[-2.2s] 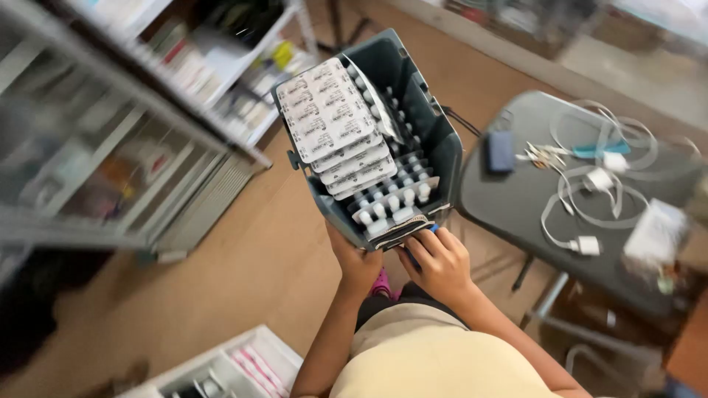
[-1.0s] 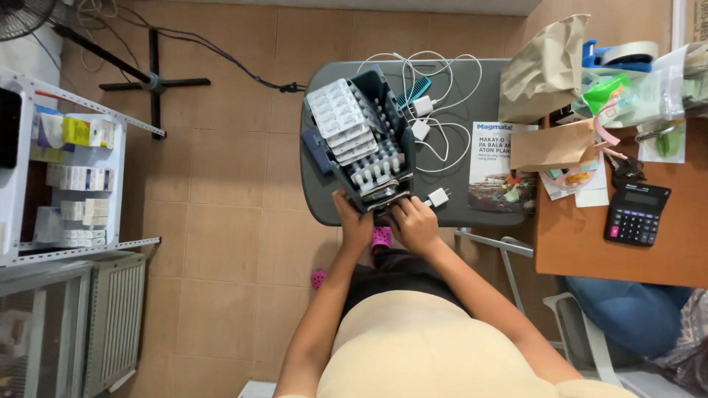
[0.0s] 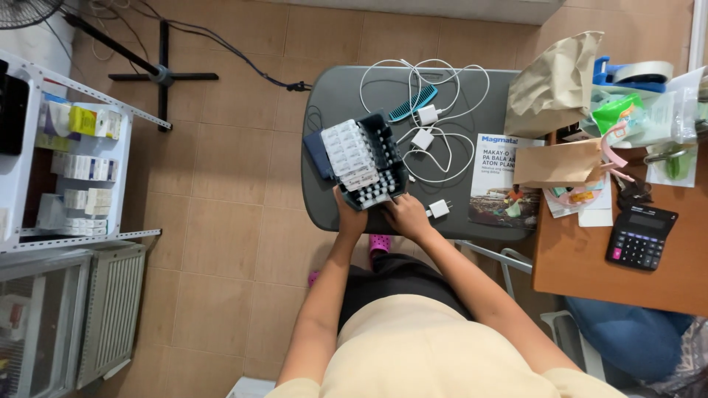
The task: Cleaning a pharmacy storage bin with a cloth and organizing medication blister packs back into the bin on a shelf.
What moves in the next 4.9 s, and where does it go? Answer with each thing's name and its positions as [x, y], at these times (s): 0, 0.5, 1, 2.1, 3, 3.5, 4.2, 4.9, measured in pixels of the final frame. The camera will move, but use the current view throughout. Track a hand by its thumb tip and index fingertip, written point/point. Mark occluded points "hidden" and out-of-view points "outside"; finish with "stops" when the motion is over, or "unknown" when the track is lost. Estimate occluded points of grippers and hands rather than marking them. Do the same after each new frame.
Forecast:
dark bin full of blister packs: [364, 163] [367, 155] [372, 146] [387, 134] [413, 130] [413, 123] [369, 128] [366, 157]
dark gray near-empty storage bin: hidden hidden hidden [363, 169] [359, 169] [327, 178] [338, 175] [336, 181]
single silver blister pack: hidden hidden hidden hidden [361, 176] [335, 182] [344, 179] [343, 188]
blue cloth: hidden [412, 211] [410, 204] [412, 199] [427, 202] [423, 196] [403, 195] [445, 192]
left hand: [361, 198]/[351, 184] [366, 194]/[351, 173] [364, 192]/[354, 165] [369, 189]/[362, 163] [339, 182]/[336, 172] [310, 195]/[303, 185] [319, 189]/[313, 179] [317, 196]/[311, 188]
right hand: [383, 210]/[386, 204] [405, 192]/[414, 186] [402, 180]/[407, 180] [413, 177]/[415, 179] [435, 174]/[432, 185] [432, 174]/[432, 181] [404, 168]/[410, 165] [428, 171]/[431, 157]

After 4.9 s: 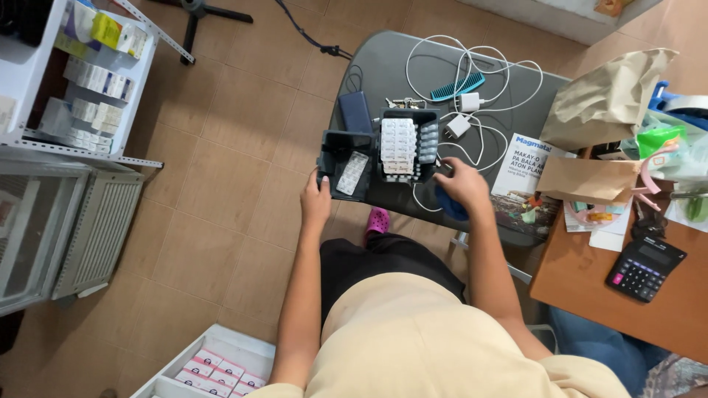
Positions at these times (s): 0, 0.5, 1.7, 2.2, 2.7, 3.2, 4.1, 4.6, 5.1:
dark gray near-empty storage bin: [346, 166] [326, 168] outside outside outside outside outside outside outside
single silver blister pack: [352, 174] [338, 179] outside outside outside outside outside stops
blue cloth: [449, 200] [413, 211] outside outside outside outside outside outside outside
left hand: [324, 176]/[319, 166] [305, 194]/[296, 183] outside outside outside outside outside outside outside
right hand: [439, 177]/[444, 164] [409, 182]/[406, 164] outside outside outside outside outside outside outside

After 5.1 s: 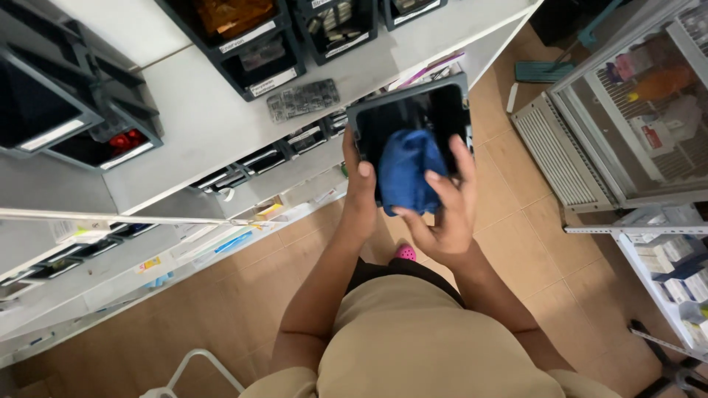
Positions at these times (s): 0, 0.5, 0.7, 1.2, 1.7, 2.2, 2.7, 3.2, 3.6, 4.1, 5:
dark gray near-empty storage bin: [412, 142] [391, 137] [390, 138] [397, 135] [401, 141] [406, 151] [404, 150] [416, 154] [428, 158] [424, 159] [393, 141]
blue cloth: [409, 171] [384, 183] [385, 188] [389, 202] [399, 194] [382, 190] [380, 181] [396, 166] [404, 172] [392, 153] [372, 186]
left hand: [365, 165]/[348, 120] [346, 156]/[332, 120] [344, 154]/[333, 120] [353, 161]/[336, 126] [359, 167]/[339, 118] [354, 160]/[352, 123] [365, 149]/[349, 120] [361, 175]/[347, 126] [377, 184]/[369, 130] [373, 184]/[365, 131] [341, 162]/[326, 126]
right hand: [395, 203]/[425, 171] [379, 231]/[373, 183] [392, 206]/[378, 192] [383, 215]/[388, 188] [385, 197]/[396, 179] [372, 194]/[373, 176] [386, 177]/[373, 163] [390, 163]/[393, 145] [385, 173]/[394, 151] [388, 153]/[392, 134] [362, 186]/[366, 158]

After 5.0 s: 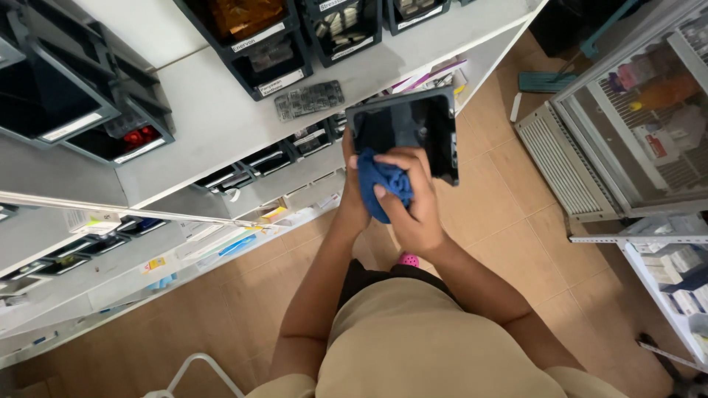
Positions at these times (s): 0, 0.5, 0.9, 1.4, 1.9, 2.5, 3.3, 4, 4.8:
dark gray near-empty storage bin: [404, 142] [414, 142] [417, 157] [421, 152] [435, 145] [429, 163] [445, 153] [446, 146] [436, 129]
blue cloth: [384, 185] [404, 161] [391, 159] [387, 173] [424, 148] [409, 160] [408, 172] [407, 173] [435, 160]
left hand: [352, 161]/[338, 127] [369, 162]/[363, 150] [347, 155]/[374, 118] [345, 162]/[377, 132] [380, 162]/[376, 142] [375, 156]/[394, 109] [393, 165]/[402, 128] [395, 148]/[408, 112] [383, 149]/[379, 132]
right hand: [374, 185]/[378, 157] [388, 161]/[403, 133] [374, 161]/[390, 134] [373, 179]/[385, 151] [411, 150]/[428, 118] [412, 178]/[430, 155] [416, 144]/[421, 149] [410, 148]/[424, 147] [436, 139]/[448, 118]

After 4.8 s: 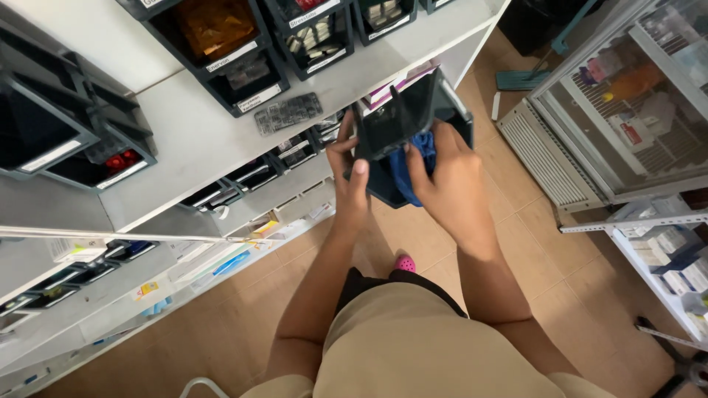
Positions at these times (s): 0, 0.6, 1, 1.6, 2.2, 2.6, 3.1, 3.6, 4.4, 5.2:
dark gray near-empty storage bin: [412, 137] [419, 136] [425, 134] [427, 132] [425, 149] [427, 155] [421, 159] [422, 160] [424, 158] [419, 153]
blue cloth: [412, 168] [394, 165] [391, 167] [394, 167] [409, 164] [403, 167] [391, 166] [393, 161] [395, 151] [398, 176]
left hand: [361, 160]/[357, 143] [353, 157]/[361, 120] [362, 162]/[372, 128] [367, 159]/[377, 126] [375, 176]/[362, 152] [389, 190]/[378, 149] [375, 179]/[370, 128] [382, 190]/[368, 135] [378, 180]/[374, 132] [369, 175]/[368, 128]
right hand: [410, 147]/[421, 126] [387, 168]/[414, 148] [377, 175]/[402, 156] [382, 169]/[403, 153] [401, 163]/[418, 133] [402, 173]/[408, 151] [388, 173]/[398, 148] [387, 165]/[392, 150] [395, 151]/[397, 118] [400, 184]/[385, 165]

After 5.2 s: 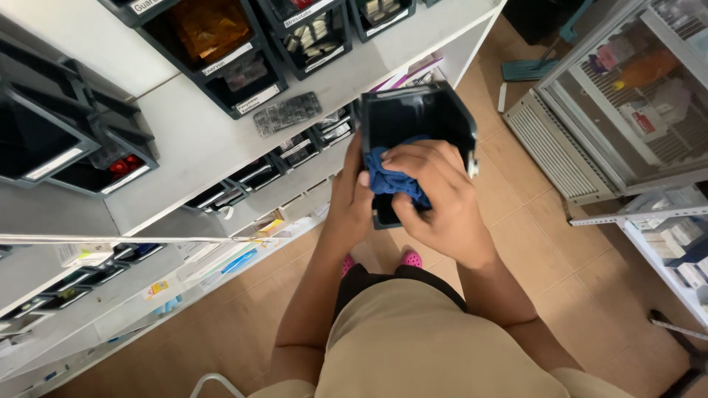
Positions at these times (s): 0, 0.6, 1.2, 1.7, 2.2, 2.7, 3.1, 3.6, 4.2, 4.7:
dark gray near-empty storage bin: [418, 150] [439, 157] [395, 129] [415, 182] [391, 161] [390, 135] [389, 128] [382, 121] [350, 129] [363, 167]
blue cloth: [396, 174] [420, 137] [395, 179] [485, 184] [479, 145] [396, 178] [402, 183] [431, 180] [406, 179] [413, 196]
left hand: [368, 173]/[367, 125] [406, 194]/[388, 139] [366, 179]/[337, 121] [319, 156]/[312, 109] [373, 175]/[351, 167] [370, 172]/[380, 167] [370, 186]/[383, 179] [386, 186]/[388, 176] [392, 201]/[382, 187] [331, 170]/[358, 148]
right hand: [399, 181]/[383, 163] [418, 146]/[430, 117] [392, 195]/[406, 153] [443, 209]/[455, 151] [454, 152]/[492, 126] [382, 189]/[388, 156] [378, 197]/[383, 170] [410, 188]/[412, 160] [394, 162]/[391, 136] [402, 213]/[396, 186]

